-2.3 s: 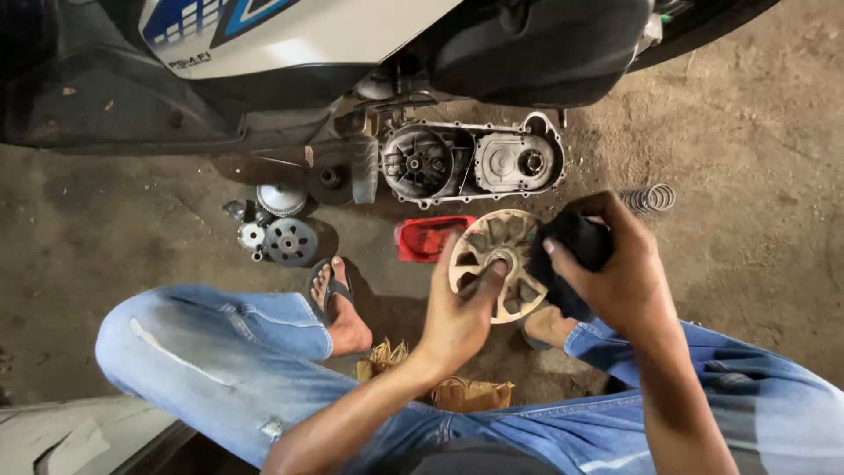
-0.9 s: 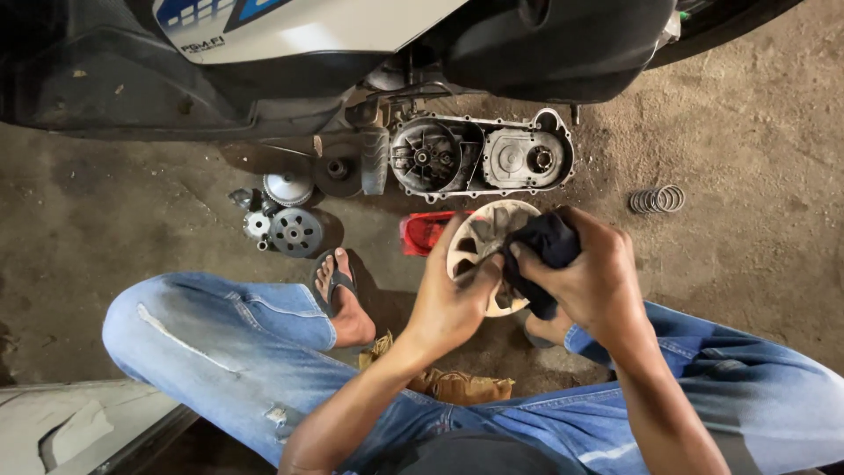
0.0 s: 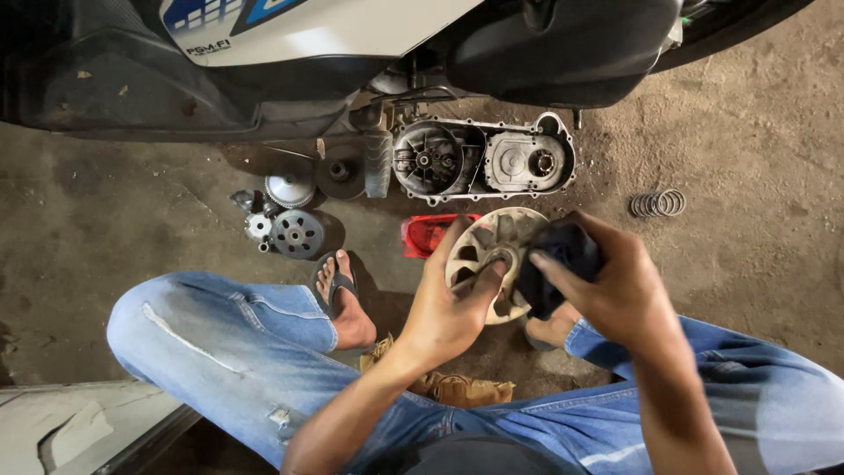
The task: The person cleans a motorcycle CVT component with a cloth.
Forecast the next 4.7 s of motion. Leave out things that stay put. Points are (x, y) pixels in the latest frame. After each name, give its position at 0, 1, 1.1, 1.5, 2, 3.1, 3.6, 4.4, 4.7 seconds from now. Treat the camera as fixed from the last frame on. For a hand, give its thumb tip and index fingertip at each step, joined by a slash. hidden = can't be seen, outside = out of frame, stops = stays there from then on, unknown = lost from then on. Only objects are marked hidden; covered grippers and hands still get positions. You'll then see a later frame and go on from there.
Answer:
round metal variator pulley: (501, 264) (493, 257) (490, 252) (488, 253) (490, 253) stops
dark cloth: (559, 261) (600, 256) (591, 261) (572, 251) (571, 255) (551, 251) (541, 258) stops
left hand: (504, 266)/(491, 224) (490, 258)/(490, 222) (489, 253)/(488, 220) (490, 252)/(486, 216) (490, 254)/(482, 216) stops
right hand: (536, 265)/(541, 244) (597, 235)/(602, 201) (591, 243)/(590, 210) (556, 240)/(561, 217) (576, 237)/(583, 201) (540, 238)/(553, 198) (546, 242)/(556, 226) (539, 245)/(565, 243) (539, 245)/(570, 244)

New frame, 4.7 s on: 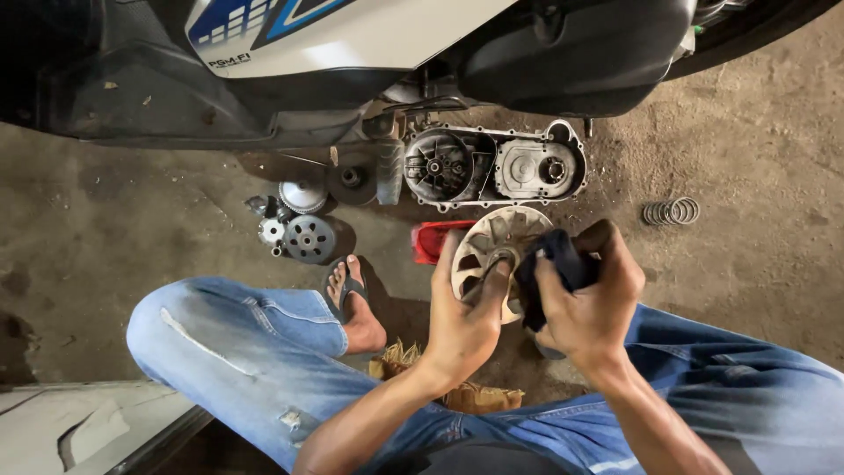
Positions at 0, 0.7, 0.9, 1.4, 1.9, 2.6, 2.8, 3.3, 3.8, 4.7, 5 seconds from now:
dark cloth: (554, 269) (573, 256) (559, 269) (635, 232) (570, 257) (568, 267) (568, 255) (570, 261) (568, 262) (560, 254) (556, 253)
left hand: (504, 267)/(497, 237) (509, 270)/(503, 242) (509, 269)/(502, 241) (506, 272)/(492, 235) (499, 267)/(488, 235) (490, 261)/(478, 230) (493, 264)/(482, 236) (501, 274)/(491, 242) (506, 274)/(499, 244) (496, 264)/(475, 222) (495, 261)/(485, 225)
right hand: (547, 255)/(579, 255) (568, 234)/(592, 241) (549, 259)/(575, 255) (641, 216)/(647, 204) (550, 253)/(555, 237) (559, 253)/(574, 229) (549, 267)/(554, 229) (550, 258)/(553, 238) (551, 251)/(561, 242) (536, 251)/(557, 235) (534, 246)/(552, 228)

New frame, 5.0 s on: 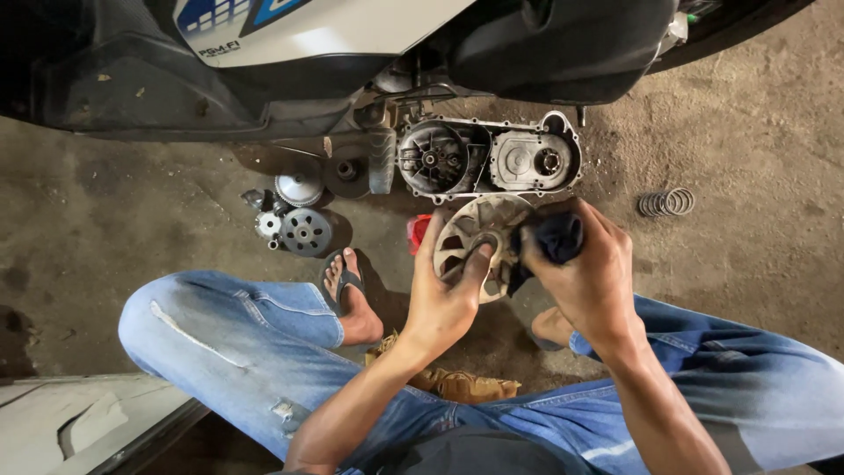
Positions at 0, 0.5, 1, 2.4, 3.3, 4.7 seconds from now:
round metal variator pulley: (487, 248) (485, 247) (474, 243) (487, 261) (479, 252) (498, 274)
dark cloth: (551, 239) (544, 239) (580, 231) (566, 243) (616, 230) (569, 244)
left hand: (489, 248)/(479, 211) (482, 252)/(453, 213) (471, 246)/(457, 212) (487, 265)/(455, 217) (475, 254)/(457, 210) (498, 274)/(489, 244)
right hand: (529, 232)/(547, 214) (531, 231)/(539, 206) (572, 210)/(566, 196) (545, 235)/(547, 226) (614, 216)/(614, 197) (541, 237)/(552, 230)

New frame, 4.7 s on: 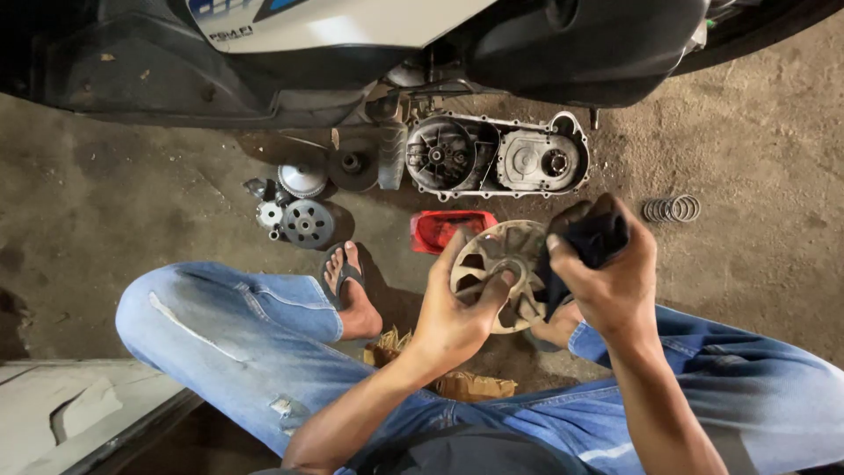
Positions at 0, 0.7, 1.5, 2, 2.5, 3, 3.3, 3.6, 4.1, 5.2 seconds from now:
round metal variator pulley: (508, 276) (501, 266) (505, 264) (496, 261) (508, 271) (521, 284) (514, 283) (521, 287) (503, 266) (517, 280)
dark cloth: (582, 249) (560, 258) (550, 264) (625, 237) (571, 245) (575, 240) (585, 248) (574, 245) (621, 227) (589, 239)
left hand: (507, 276)/(500, 245) (503, 266)/(493, 236) (499, 269)/(476, 226) (493, 260)/(476, 221) (508, 274)/(502, 245) (518, 287)/(491, 241) (517, 282)/(507, 253) (527, 290)/(512, 244) (503, 266)/(495, 241) (517, 283)/(508, 246)
right hand: (553, 241)/(565, 234) (540, 237)/(563, 236) (533, 257)/(548, 262) (617, 218)/(627, 199) (547, 239)/(554, 225) (547, 231)/(558, 218) (556, 245)/(555, 220) (545, 236)/(560, 231) (607, 226)/(609, 203) (557, 244)/(562, 221)

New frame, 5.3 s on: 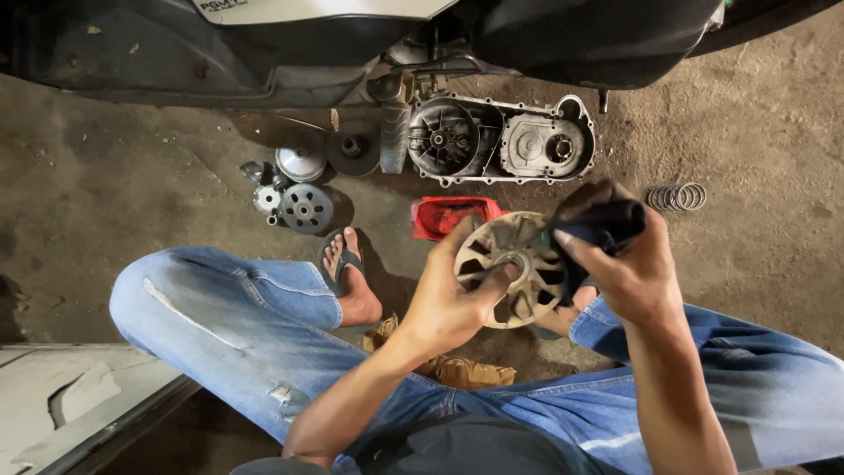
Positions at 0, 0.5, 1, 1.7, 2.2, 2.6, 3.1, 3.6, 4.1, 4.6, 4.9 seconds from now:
round metal variator pulley: (512, 269) (523, 279) (514, 267) (518, 265) (523, 273) (528, 281) (511, 263) (513, 261) stops
dark cloth: (596, 232) (605, 228) (621, 246) (610, 249) (598, 237) (602, 242) (609, 261) (592, 248) (582, 250) stops
left hand: (513, 271)/(507, 236) (526, 282)/(520, 247) (514, 268)/(506, 244) (515, 266)/(502, 249) (523, 271)/(510, 257) (527, 282)/(518, 262) (511, 263)/(498, 230) (514, 262)/(504, 229) stops
right hand: (564, 239)/(567, 217) (572, 234)/(575, 213) (587, 248)/(593, 228) (577, 244)/(590, 209) (571, 243)/(573, 233) (569, 244)/(571, 237) (583, 252)/(590, 226) (561, 234)/(584, 218) (578, 246)/(579, 225) (584, 246)/(592, 237) (577, 244)/(581, 232)

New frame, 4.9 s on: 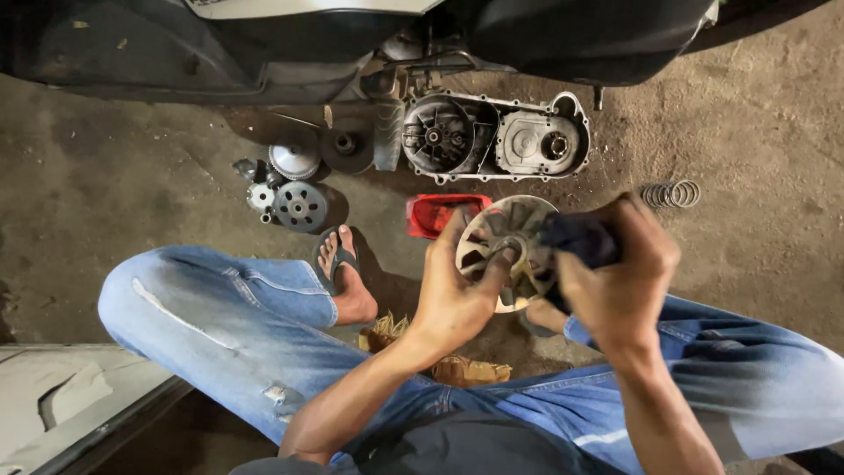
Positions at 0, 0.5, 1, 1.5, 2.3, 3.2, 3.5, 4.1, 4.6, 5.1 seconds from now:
round metal variator pulley: (510, 253) (511, 252) (505, 249) (525, 275) (522, 270) (509, 233) (498, 225) (490, 227) (491, 229) (486, 224)
dark cloth: (578, 243) (558, 253) (643, 226) (591, 234) (612, 256) (603, 223) (539, 244) (501, 257) (499, 272) (618, 206)
left hand: (510, 254)/(500, 226) (508, 253)/(498, 225) (505, 250)/(493, 217) (526, 278)/(521, 244) (526, 271)/(518, 241) (457, 205)/(496, 199) (420, 194)/(497, 188) (444, 213)/(499, 198) (450, 214)/(513, 200) (433, 200)/(490, 185)
right hand: (572, 242)/(576, 229) (550, 248)/(568, 246) (630, 199)/(645, 188) (559, 232)/(566, 215) (580, 261)/(584, 230) (614, 241)/(637, 175) (535, 248)/(533, 214) (490, 258)/(492, 235) (488, 256)/(501, 246) (644, 182)/(653, 168)

